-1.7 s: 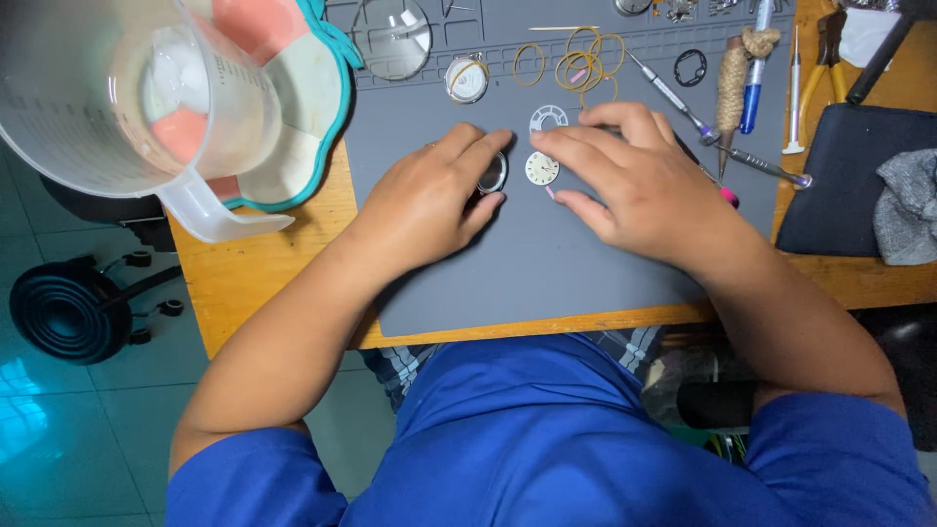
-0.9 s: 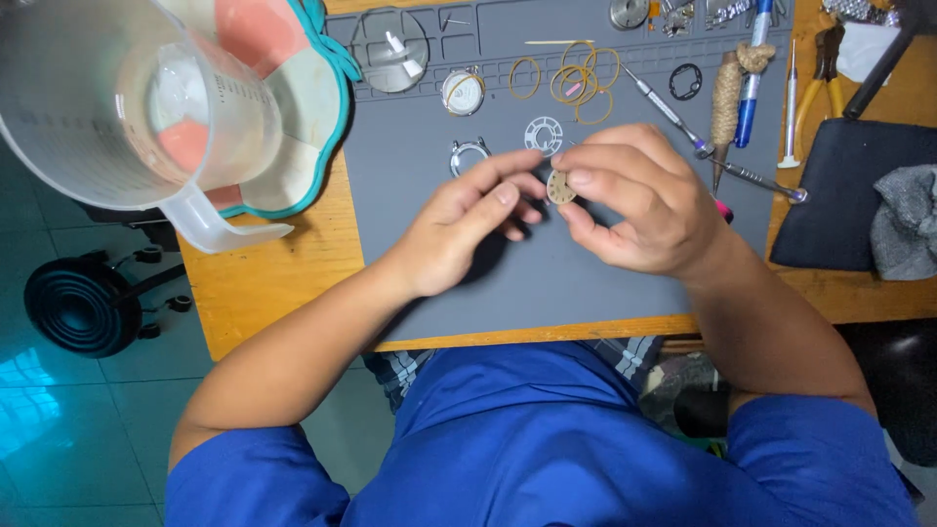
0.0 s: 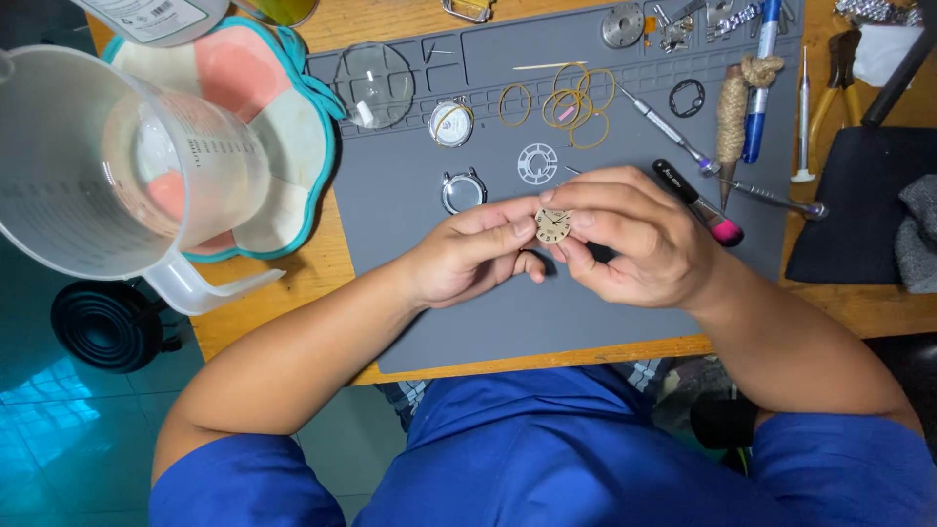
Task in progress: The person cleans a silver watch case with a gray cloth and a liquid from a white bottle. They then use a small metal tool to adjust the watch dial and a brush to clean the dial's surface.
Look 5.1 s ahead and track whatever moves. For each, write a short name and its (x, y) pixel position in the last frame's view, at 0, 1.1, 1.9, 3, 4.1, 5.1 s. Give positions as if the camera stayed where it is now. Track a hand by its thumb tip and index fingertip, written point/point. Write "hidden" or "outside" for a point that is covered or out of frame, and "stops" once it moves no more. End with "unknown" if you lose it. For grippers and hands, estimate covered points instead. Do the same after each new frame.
left hand: (530, 228)/(572, 207) (526, 223)/(569, 223) (527, 220)/(573, 222) (526, 220)/(571, 206) (523, 215)/(568, 210) (543, 221)/(568, 246)

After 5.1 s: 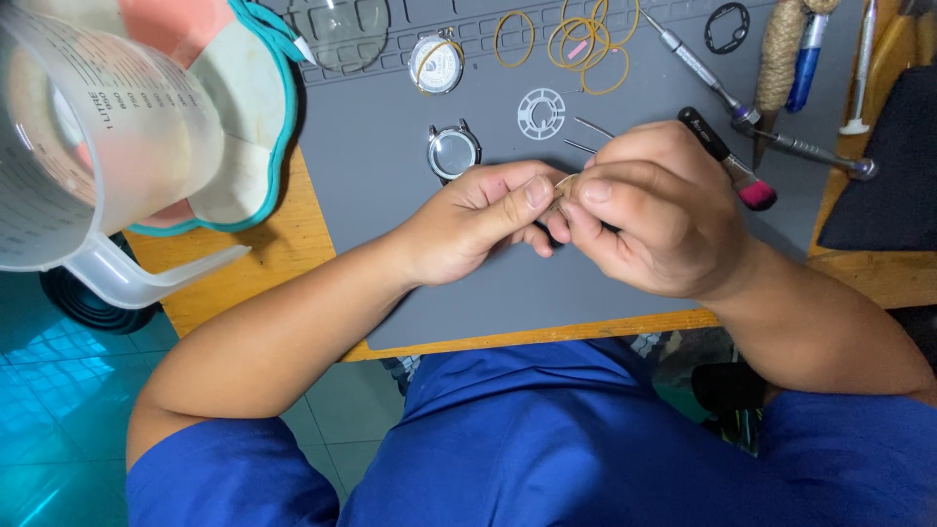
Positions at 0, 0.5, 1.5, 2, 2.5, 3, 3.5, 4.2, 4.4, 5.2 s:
cream watch dial: (564, 186) (564, 182) (556, 180) (553, 177) (528, 157) (521, 146) (522, 141) (513, 136) (508, 144) (508, 136)
metal tweezers: (591, 138) (591, 138) (591, 138) (591, 138) (591, 138) (645, 142) (682, 112) (685, 116) (660, 134) (612, 153)
left hand: (547, 190)/(576, 218) (544, 181)/(570, 218) (533, 169)/(569, 206) (531, 168)/(572, 200) (508, 168)/(561, 141) (493, 151)/(550, 122) (500, 151)/(550, 120) (487, 129)/(552, 125) (482, 128)/(542, 128) (487, 140)/(539, 111)
right hand: (565, 194)/(592, 190) (553, 199)/(575, 203) (553, 194)/(583, 191) (550, 194)/(579, 189) (624, 167)/(637, 118) (653, 140)/(632, 124) (650, 129)/(658, 96) (630, 134)/(625, 110) (591, 136)/(575, 130) (559, 153)/(560, 130)

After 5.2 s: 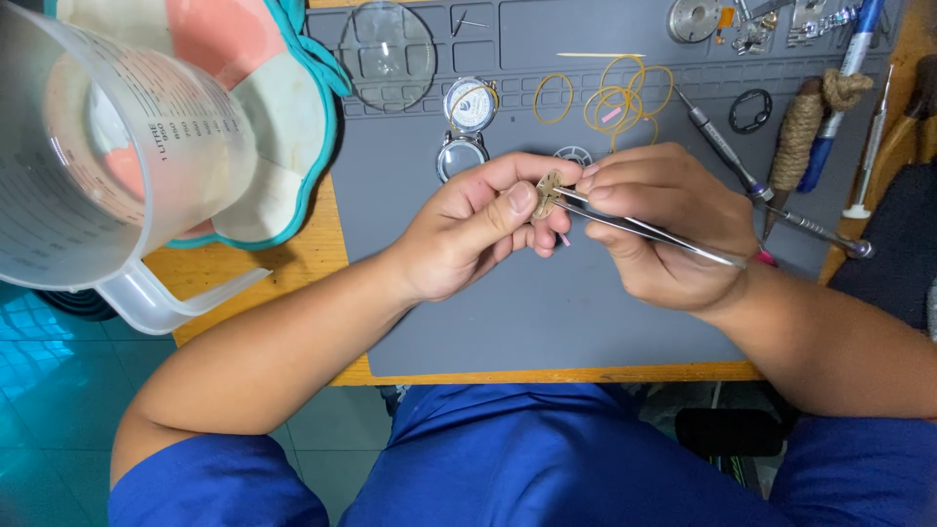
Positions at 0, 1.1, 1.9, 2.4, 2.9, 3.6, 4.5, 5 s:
metal tweezers: (651, 230) (642, 240) (644, 239) (633, 248) (627, 259) stops
left hand: (528, 199)/(576, 173) (531, 202)/(578, 180) (528, 198)/(578, 180) (526, 191)/(576, 194) (528, 190)/(575, 207) (528, 186)/(557, 233) stops
right hand: (598, 221)/(602, 201) (595, 228)/(591, 212) (593, 222)/(594, 209) (583, 235)/(589, 217) (579, 237)/(582, 228) stops

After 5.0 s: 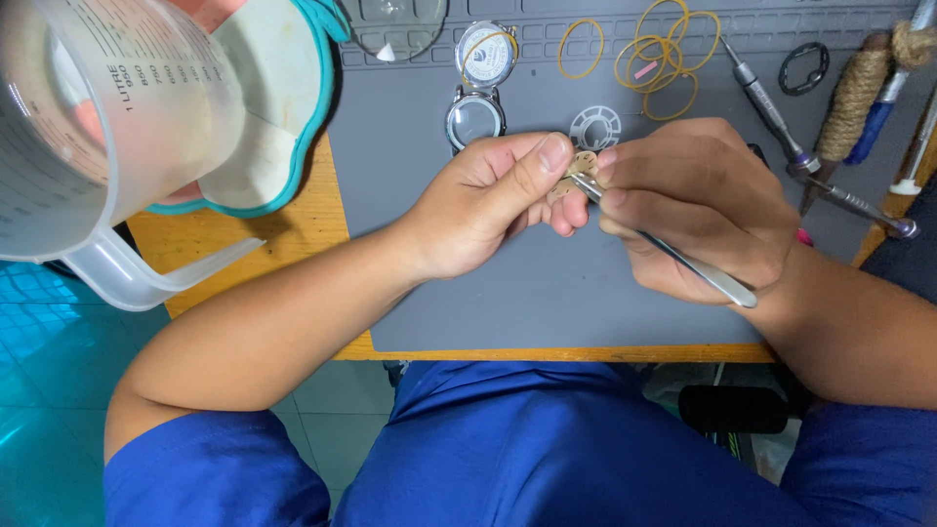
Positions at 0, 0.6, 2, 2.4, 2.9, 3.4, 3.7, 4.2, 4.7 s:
left hand: (556, 150)/(578, 205) (551, 142)/(585, 198) (562, 162)/(574, 205) (561, 160)/(580, 209) (559, 157)/(577, 208) (555, 155)/(573, 209) (545, 136)/(596, 176) (553, 149)/(577, 206) (555, 148)/(578, 208)

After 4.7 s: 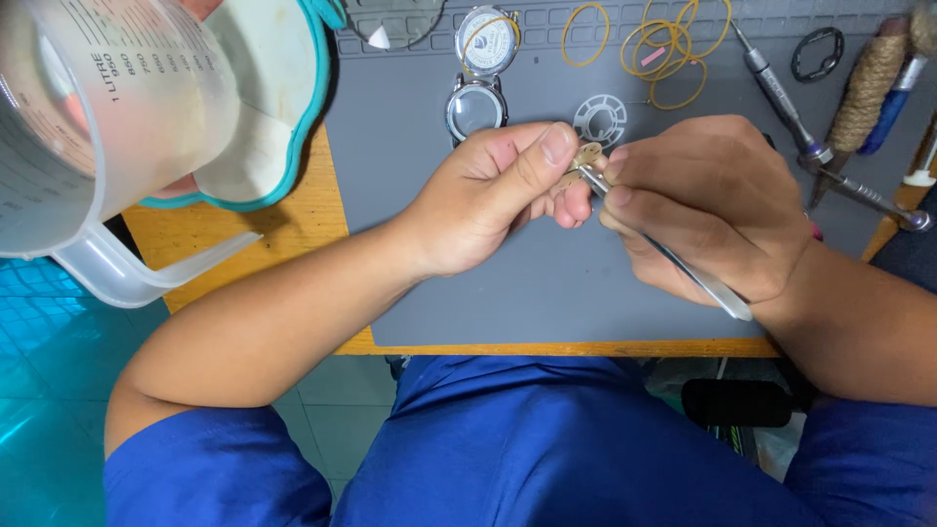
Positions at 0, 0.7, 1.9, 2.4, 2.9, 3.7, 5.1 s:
cream watch dial: (586, 160) (588, 157) (554, 156) (587, 162) (594, 171) (589, 162) (594, 160)
metal tweezers: (665, 246) (661, 242) (710, 232) (664, 188) stops
silver precision screwdriver with purple bands: (867, 195) (867, 195) hidden hidden hidden (879, 263) (684, 190)
left hand: (563, 139)/(585, 202) (564, 140)/(588, 197) (541, 134)/(602, 143) (563, 160)/(620, 133) (571, 167)/(623, 136) (557, 156)/(616, 133) (575, 148)/(630, 138)
right hand: (614, 208)/(617, 197) (612, 205)/(614, 198) (657, 212)/(683, 177) (756, 239)/(691, 194) (910, 173)/(895, 146) (859, 273)/(864, 250) (681, 205)/(661, 171)

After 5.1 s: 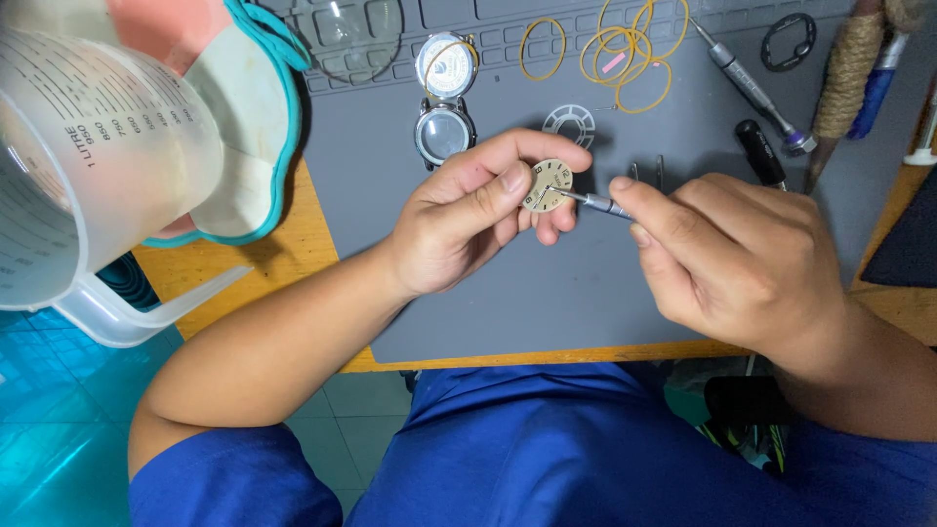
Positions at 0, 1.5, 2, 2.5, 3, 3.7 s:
silver precision screwdriver with purple bands: (632, 211) (630, 211) (631, 210) (644, 214) (709, 172) (773, 172)
left hand: (524, 178)/(584, 160) (520, 172)/(582, 162) (520, 166)/(583, 162) (518, 167)/(583, 157) (549, 172)/(591, 201) (634, 212)/(606, 218)
right hand: (645, 220)/(621, 189) (644, 217)/(619, 187) (646, 215)/(619, 187) (659, 215)/(634, 185) (725, 182)/(700, 139) (783, 179)/(757, 136)

